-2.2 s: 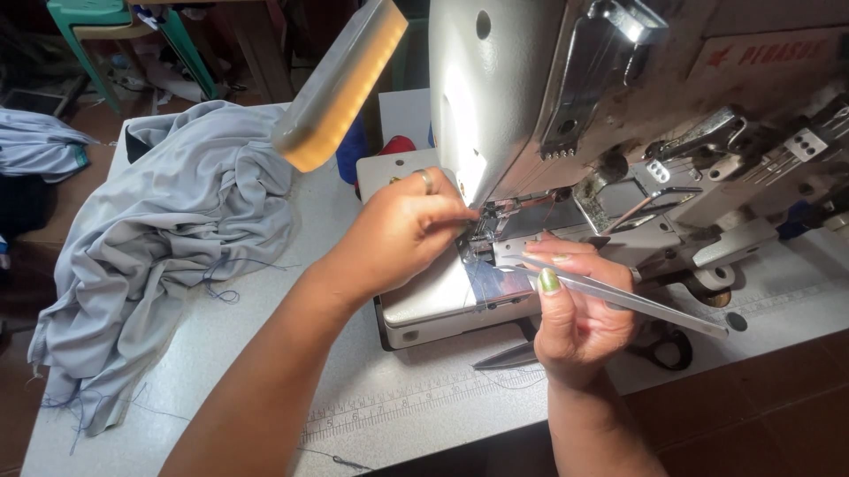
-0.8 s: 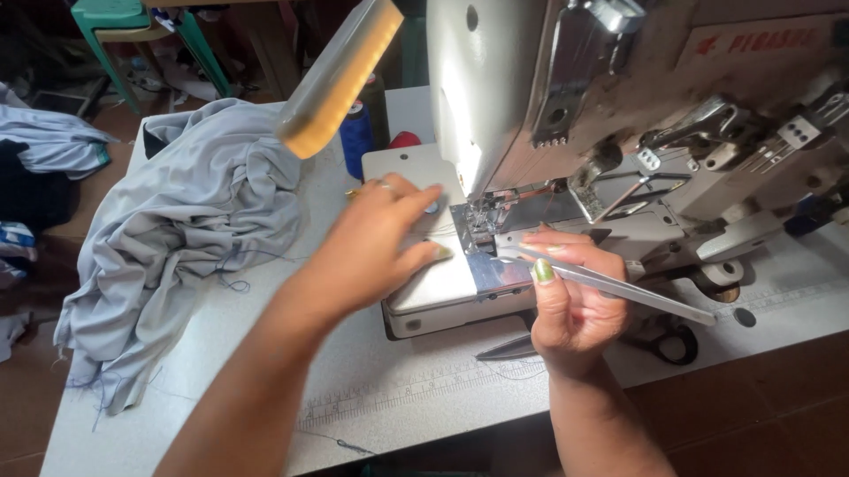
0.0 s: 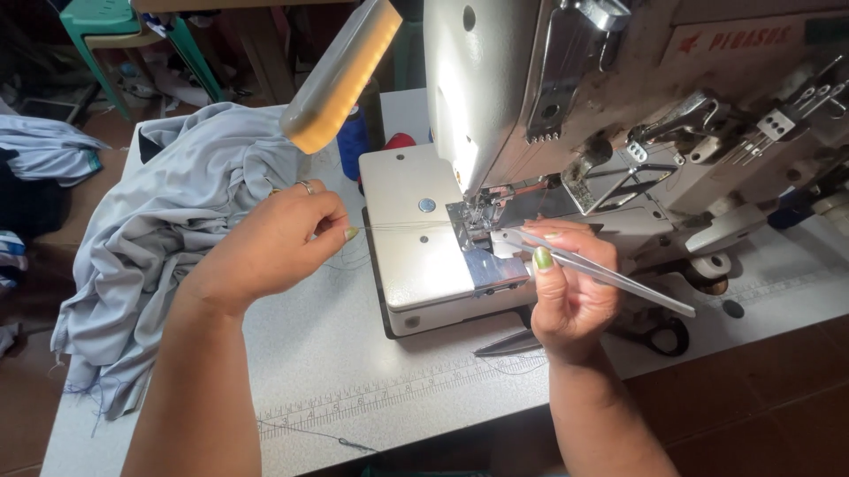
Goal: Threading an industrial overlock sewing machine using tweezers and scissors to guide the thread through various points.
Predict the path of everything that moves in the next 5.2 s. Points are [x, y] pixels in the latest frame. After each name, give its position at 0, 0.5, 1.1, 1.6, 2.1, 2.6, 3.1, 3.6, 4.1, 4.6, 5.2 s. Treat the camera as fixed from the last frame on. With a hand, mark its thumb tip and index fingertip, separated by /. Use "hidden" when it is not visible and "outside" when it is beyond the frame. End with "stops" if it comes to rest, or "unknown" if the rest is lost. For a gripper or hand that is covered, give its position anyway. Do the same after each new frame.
long metal tweezers: [597, 270] [570, 264] [577, 254] [621, 253] [596, 322] [573, 386] outside [832, 444] [656, 361] [714, 466] [685, 470]
black-handled tailor scissors: [586, 335] [586, 335] [586, 335] [586, 335] [586, 335] [586, 335] [586, 335] [586, 335] [590, 322] [633, 360] [592, 378]
thin dark sewing thread: [398, 227] [398, 231] [410, 236] [382, 241] [369, 243] [450, 227] [386, 195] [402, 205] stops
left hand: [347, 223]/[329, 247] [347, 234]/[332, 253] [368, 238]/[351, 258] [313, 252]/[290, 270] [292, 263]/[284, 282] [438, 233]/[432, 222] [326, 195]/[319, 182] [531, 317]/[550, 308] [489, 388]/[486, 396] [458, 357]/[453, 362] [460, 368]/[457, 378]
right hand: [542, 250]/[545, 240] [519, 245]/[520, 236] [521, 249]/[521, 243] [577, 251]/[586, 233] [498, 248]/[472, 242] [525, 355]/[520, 362] outside [739, 462]/[726, 464] [684, 357]/[626, 311] [721, 433]/[682, 380] [676, 432]/[641, 397]

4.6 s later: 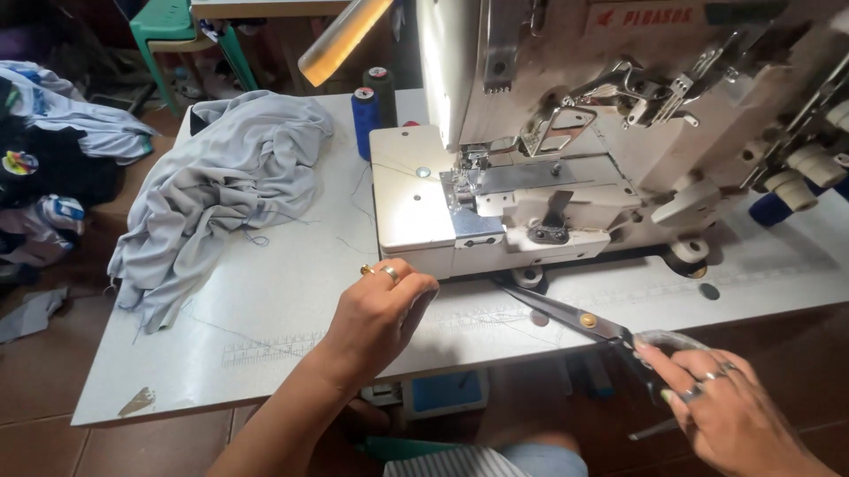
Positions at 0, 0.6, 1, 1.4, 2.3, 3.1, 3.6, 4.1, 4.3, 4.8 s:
long metal tweezers: [670, 424] [632, 410] [590, 346] [583, 327] [549, 243] [522, 234] [536, 185] [521, 178] stops
black-handled tailor scissors: [604, 327] [557, 329] [530, 296] [515, 299] stops
left hand: [432, 286]/[428, 291] [430, 290]/[427, 298] [420, 307]/[422, 314] [470, 318]/[466, 327] [468, 208]/[485, 187] [463, 202]/[479, 185] [434, 194]/[442, 181] [430, 198]/[433, 189] [427, 195]/[432, 186] [396, 153]/[406, 139]
right hand: [681, 397]/[646, 344] [631, 382]/[596, 343] [609, 331]/[555, 299] [595, 302]/[573, 255] [502, 223]/[521, 219] [486, 211]/[496, 208] [490, 173]/[494, 176] [484, 170]/[484, 173] stops

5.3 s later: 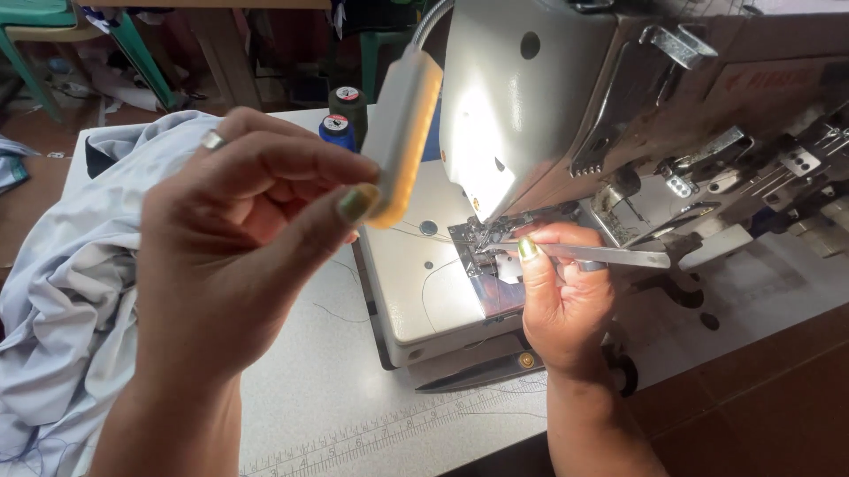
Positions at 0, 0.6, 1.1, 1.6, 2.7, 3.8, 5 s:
long metal tweezers: [581, 253] [586, 250] [588, 252] [588, 251] [586, 252] [605, 266] [607, 292]
left hand: [362, 202]/[366, 178] [459, 258]/[478, 236] [454, 253]/[473, 243] [458, 239]/[480, 233] [457, 247]/[472, 246] [427, 238]/[442, 226] [458, 250]/[464, 242]
right hand: [533, 246]/[535, 239] [533, 237]/[536, 239] [538, 237]/[538, 239] [536, 238]/[537, 239] [533, 241]/[536, 240] [555, 253]/[558, 251] [551, 268]/[559, 268]

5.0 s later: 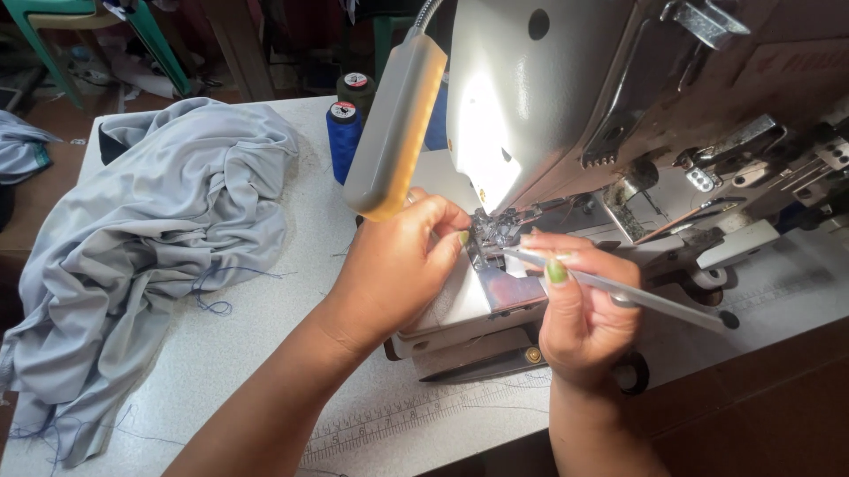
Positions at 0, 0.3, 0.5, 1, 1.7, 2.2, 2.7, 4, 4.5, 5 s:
long metal tweezers: [614, 289] [608, 274] [607, 273] [607, 271] [604, 265] [607, 268] [605, 268] [602, 280] [600, 278] [600, 274]
left hand: [461, 242]/[468, 234] [451, 250]/[462, 231] [450, 249]/[463, 231] [449, 250]/[462, 231] [451, 248]/[464, 229] [452, 248]/[464, 230] [451, 249]/[464, 229] [451, 237]/[452, 237] stops
right hand: [556, 263]/[564, 263] [551, 248]/[557, 251] [550, 247]/[555, 249] [549, 246]/[554, 246] [547, 244]/[550, 241] [549, 244]/[553, 242] [548, 245]/[554, 241] [549, 258]/[550, 249] [544, 255]/[546, 249] [544, 251]/[545, 245]

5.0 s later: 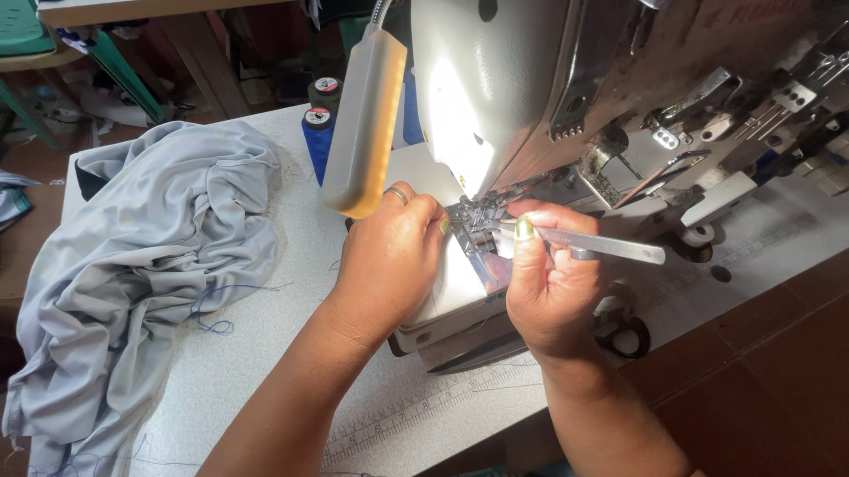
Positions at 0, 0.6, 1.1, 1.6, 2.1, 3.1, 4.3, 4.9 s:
long metal tweezers: [581, 240] [582, 235] [578, 235] [578, 237] [581, 239] [581, 241] [614, 283] [603, 222]
left hand: [435, 223]/[437, 227] [435, 220]/[439, 227] [435, 220]/[438, 226] [436, 224]/[438, 228] [437, 225]/[439, 230] [436, 224]/[439, 227] [474, 247]/[482, 288] [444, 232]/[467, 213]
right hand: [525, 225]/[526, 219] [524, 217]/[524, 217] [522, 217]/[522, 217] [519, 217]/[523, 219] [521, 220]/[524, 219] [521, 222]/[525, 221] [553, 267]/[563, 261] [552, 219]/[555, 212]

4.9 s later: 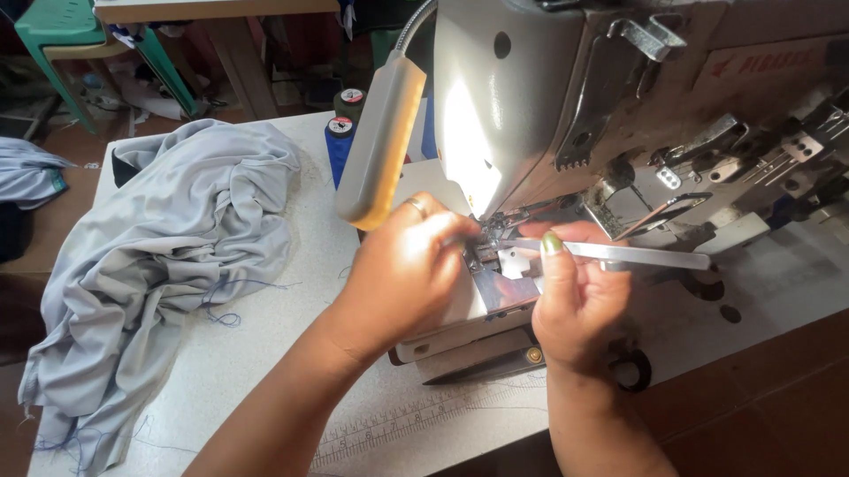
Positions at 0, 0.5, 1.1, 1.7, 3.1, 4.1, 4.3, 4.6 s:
long metal tweezers: [604, 252] [589, 247] [587, 240] [588, 245] [646, 284] [727, 310] [711, 304] [712, 304]
thin dark sewing thread: hidden hidden hidden hidden hidden [427, 280] [430, 269] [434, 252]
left hand: [449, 248]/[473, 231] [446, 243]/[468, 241] [454, 234]/[476, 235] [456, 236]/[475, 237] [469, 259]/[473, 249] [422, 227]/[442, 213] [456, 254]/[453, 245] [412, 238]/[403, 253]
right hand: [555, 244]/[558, 238] [534, 239]/[537, 236] [535, 229]/[538, 227] [537, 230]/[538, 231] [596, 268]/[602, 265] [739, 324]/[715, 309] [729, 315]/[708, 300] [723, 314]/[707, 296]

